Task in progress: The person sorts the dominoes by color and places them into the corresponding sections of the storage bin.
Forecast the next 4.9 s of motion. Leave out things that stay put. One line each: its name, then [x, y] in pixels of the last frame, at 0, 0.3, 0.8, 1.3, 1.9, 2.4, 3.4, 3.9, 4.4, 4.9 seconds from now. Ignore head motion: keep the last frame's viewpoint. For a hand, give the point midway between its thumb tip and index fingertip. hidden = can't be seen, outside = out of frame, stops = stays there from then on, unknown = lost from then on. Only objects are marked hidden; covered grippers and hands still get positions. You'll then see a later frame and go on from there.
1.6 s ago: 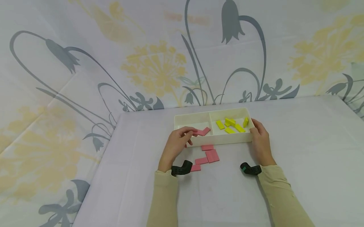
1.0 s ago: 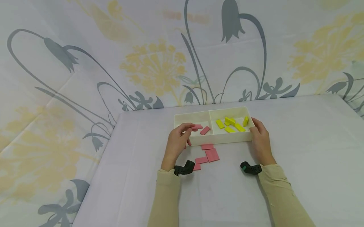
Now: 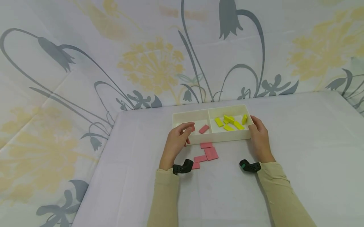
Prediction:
left hand: [194, 126] [194, 126] [194, 126] [199, 132] [204, 143] [206, 145] [207, 147] [209, 147] [207, 148] [206, 150]

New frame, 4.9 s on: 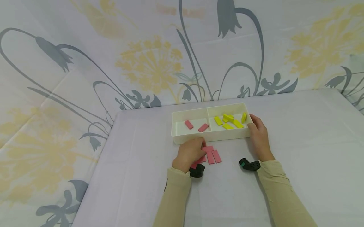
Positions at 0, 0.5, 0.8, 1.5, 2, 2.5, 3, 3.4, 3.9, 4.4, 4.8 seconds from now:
pink domino: [208, 149] [207, 147] [207, 149] [208, 148] [207, 145] [209, 147] [207, 138] [201, 129] [199, 123] [197, 123] [195, 125]
left hand: [206, 149] [207, 149] [207, 149] [206, 143] [205, 140] [206, 142] [206, 136] [200, 129] [195, 125] [195, 127] [198, 128]

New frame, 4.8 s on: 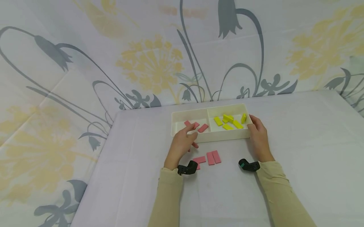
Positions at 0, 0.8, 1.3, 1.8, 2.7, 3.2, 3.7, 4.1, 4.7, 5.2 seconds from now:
pink domino: [217, 157] [217, 157] [217, 157] [217, 157] [217, 157] [217, 157] [217, 157] [216, 156] [215, 152] [214, 150]
left hand: [198, 128] [198, 129] [198, 128] [204, 127] [215, 147] [214, 150] [219, 153] [219, 155] [217, 153] [217, 150]

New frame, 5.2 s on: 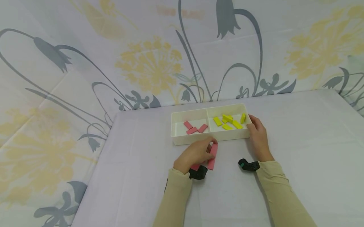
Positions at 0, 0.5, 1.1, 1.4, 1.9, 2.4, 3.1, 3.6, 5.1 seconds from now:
pink domino: [214, 150] [214, 149] [211, 146] [207, 142] [203, 133] [198, 126] [195, 121] [195, 123] hidden
left hand: [217, 150] [217, 146] [213, 144] [211, 142] [205, 136] [197, 129] [197, 125] stops

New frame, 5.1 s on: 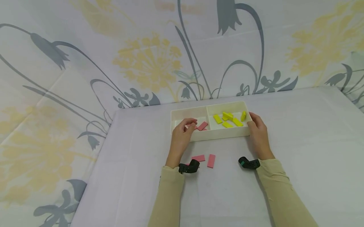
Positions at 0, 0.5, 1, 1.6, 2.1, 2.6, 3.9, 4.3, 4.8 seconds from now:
left hand: [197, 122] [199, 124] [201, 126] [207, 133] [210, 136] [211, 142] [219, 154] stops

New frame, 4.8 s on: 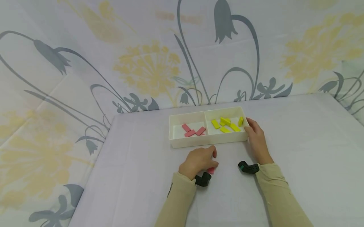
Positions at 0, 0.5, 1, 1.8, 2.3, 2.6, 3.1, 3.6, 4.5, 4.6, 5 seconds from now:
pink domino: [211, 170] [212, 167] [212, 166] [211, 159] [211, 161] [209, 154] [207, 145] [201, 137] [197, 127] [197, 126] [197, 129]
left hand: [216, 160] [215, 161] [213, 161] [212, 156] [214, 155] [211, 150] [206, 141] [199, 134] [196, 128] stops

